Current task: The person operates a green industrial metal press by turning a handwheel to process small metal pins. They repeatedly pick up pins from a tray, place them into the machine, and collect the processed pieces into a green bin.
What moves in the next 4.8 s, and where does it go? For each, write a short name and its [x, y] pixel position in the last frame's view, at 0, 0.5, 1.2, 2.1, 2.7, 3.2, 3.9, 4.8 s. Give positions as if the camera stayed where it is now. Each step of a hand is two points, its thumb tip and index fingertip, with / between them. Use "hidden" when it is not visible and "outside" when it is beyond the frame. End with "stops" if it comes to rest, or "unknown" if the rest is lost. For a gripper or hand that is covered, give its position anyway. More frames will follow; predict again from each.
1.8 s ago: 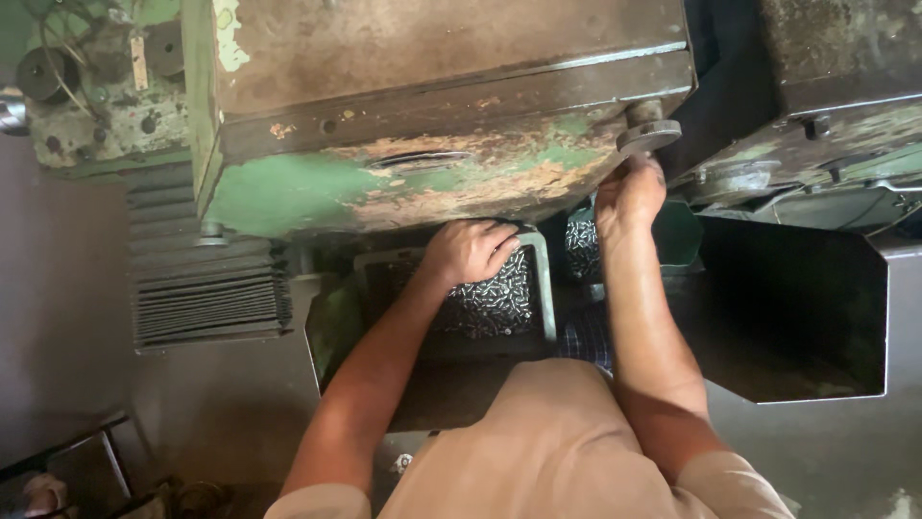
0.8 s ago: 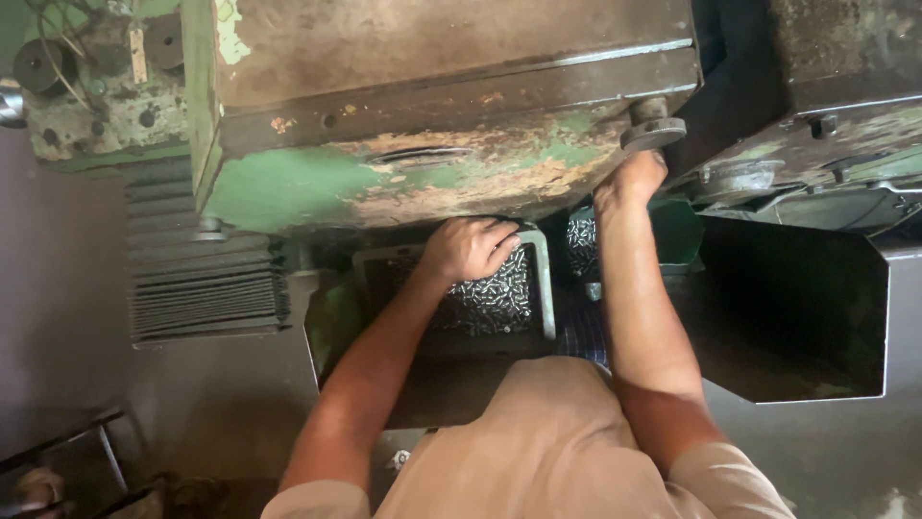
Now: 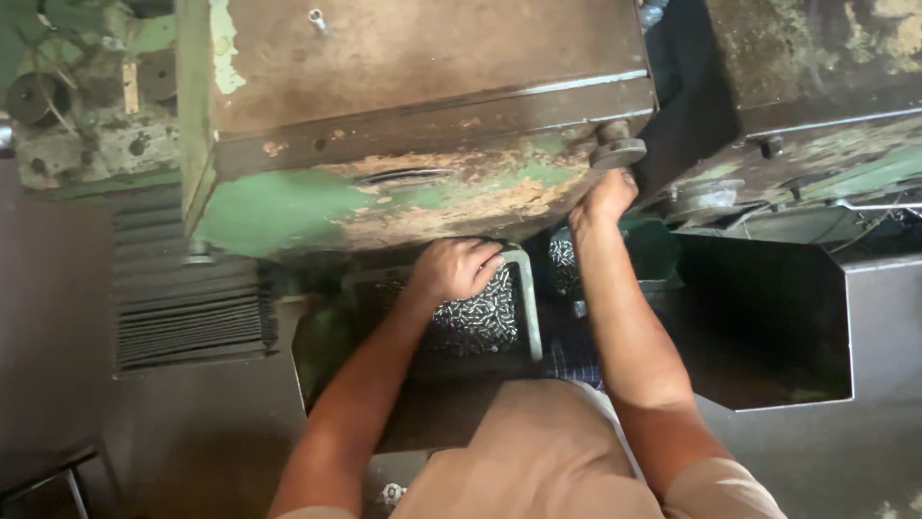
right hand: [613, 148]/[607, 139] [604, 150]/[603, 139] [605, 166]/[605, 153] [610, 160]/[610, 152] [607, 154]/[606, 146] [605, 152]/[601, 142] [606, 145]/[602, 139] [600, 145]/[597, 142]

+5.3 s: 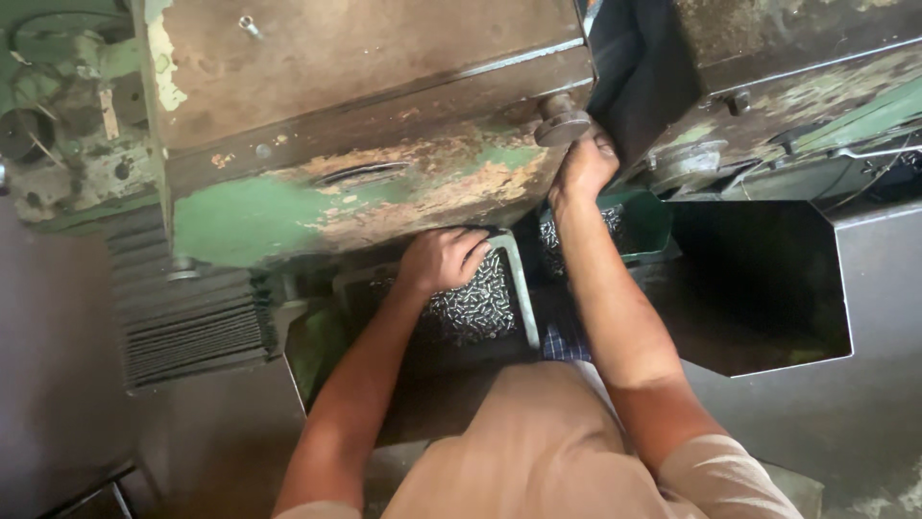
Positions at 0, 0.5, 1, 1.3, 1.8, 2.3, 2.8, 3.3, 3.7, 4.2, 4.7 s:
small metal pin: hidden hidden hidden hidden hidden hidden hidden [712, 252] [599, 285] [589, 298] [597, 305]
round metal ring gauge: hidden hidden hidden hidden hidden hidden hidden [678, 236] [585, 276] [577, 293] [586, 305]
left hand: [484, 248]/[482, 234] [483, 247]/[478, 236] [482, 251]/[476, 239] [483, 249]/[477, 236] [496, 243]/[487, 236] outside outside [674, 244]/[687, 201] [579, 296]/[589, 254] [572, 312]/[580, 270] [578, 324]/[588, 286]
right hand: [577, 120]/[574, 116] [580, 122]/[578, 118] [583, 124]/[584, 116] [593, 153]/[589, 138] [639, 245]/[634, 228] [700, 300]/[698, 271] [705, 296]/[710, 279] [717, 257]/[713, 243] [608, 295]/[611, 280] [602, 305]/[603, 292] [604, 308]/[609, 303]

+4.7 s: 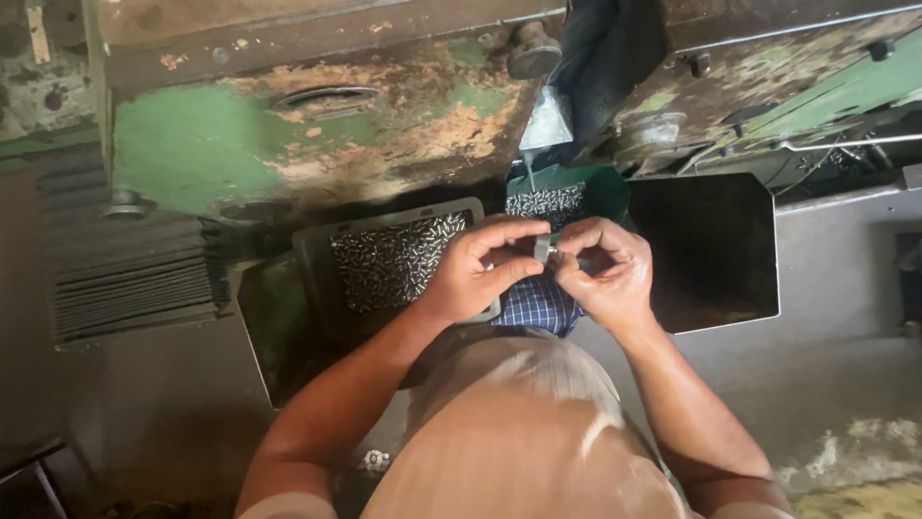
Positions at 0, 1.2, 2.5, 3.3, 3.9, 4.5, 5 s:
round metal ring gauge: [542, 248] [548, 256] [541, 255] [535, 251] [545, 248] [561, 274] [509, 240]
left hand: [534, 267]/[544, 228] [540, 276]/[550, 239] [533, 277]/[541, 236] [534, 273]/[538, 238] [543, 267]/[547, 228] [549, 297]/[567, 250] [525, 263]/[523, 220]
right hand: [560, 254]/[565, 248] [568, 263]/[574, 259] [560, 260]/[563, 253] [546, 261]/[560, 249] [551, 259]/[542, 246] [564, 277]/[565, 273] [587, 233]/[595, 215]

